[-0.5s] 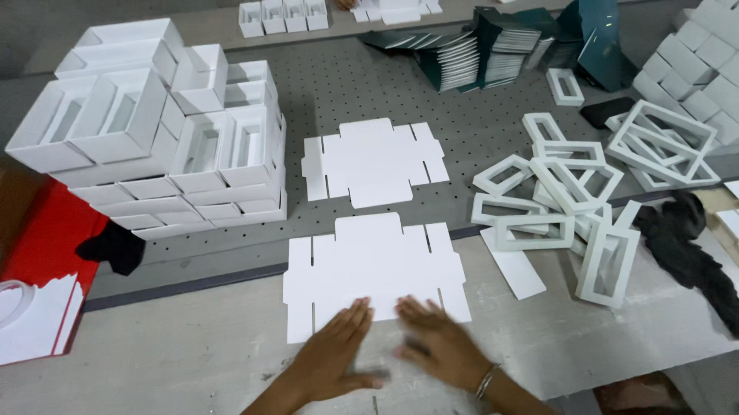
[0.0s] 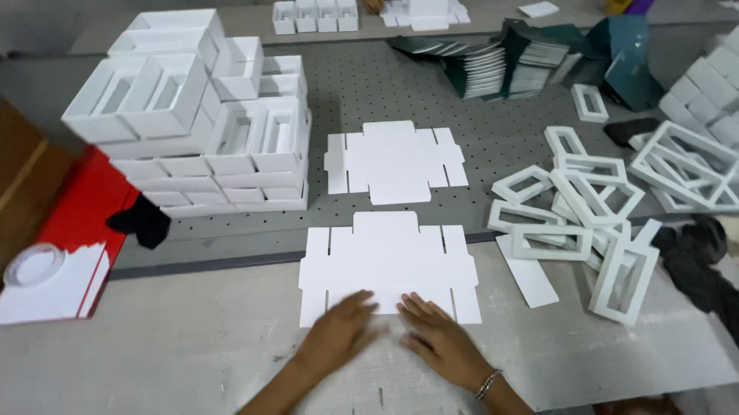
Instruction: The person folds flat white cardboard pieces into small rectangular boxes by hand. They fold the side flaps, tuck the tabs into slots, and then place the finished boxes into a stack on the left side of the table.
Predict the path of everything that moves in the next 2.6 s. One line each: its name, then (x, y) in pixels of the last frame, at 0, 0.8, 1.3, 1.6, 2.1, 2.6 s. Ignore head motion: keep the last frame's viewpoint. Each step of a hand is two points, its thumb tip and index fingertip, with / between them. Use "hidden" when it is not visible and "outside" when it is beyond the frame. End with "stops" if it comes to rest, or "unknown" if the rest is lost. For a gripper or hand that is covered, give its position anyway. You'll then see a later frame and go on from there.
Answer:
flat white cardboard box blank: (389, 276) (384, 262) (384, 263) (385, 266) (386, 289) (406, 276)
left hand: (384, 337)/(382, 301) (371, 275)/(382, 260) (386, 275)/(404, 246) (408, 300)/(399, 239) (384, 304)/(392, 297) (374, 340)/(385, 321)
right hand: (400, 340)/(395, 304) (393, 270)/(384, 253) (391, 267)/(386, 228) (393, 261)/(390, 229) (435, 233)/(423, 223) (461, 252)/(462, 227)

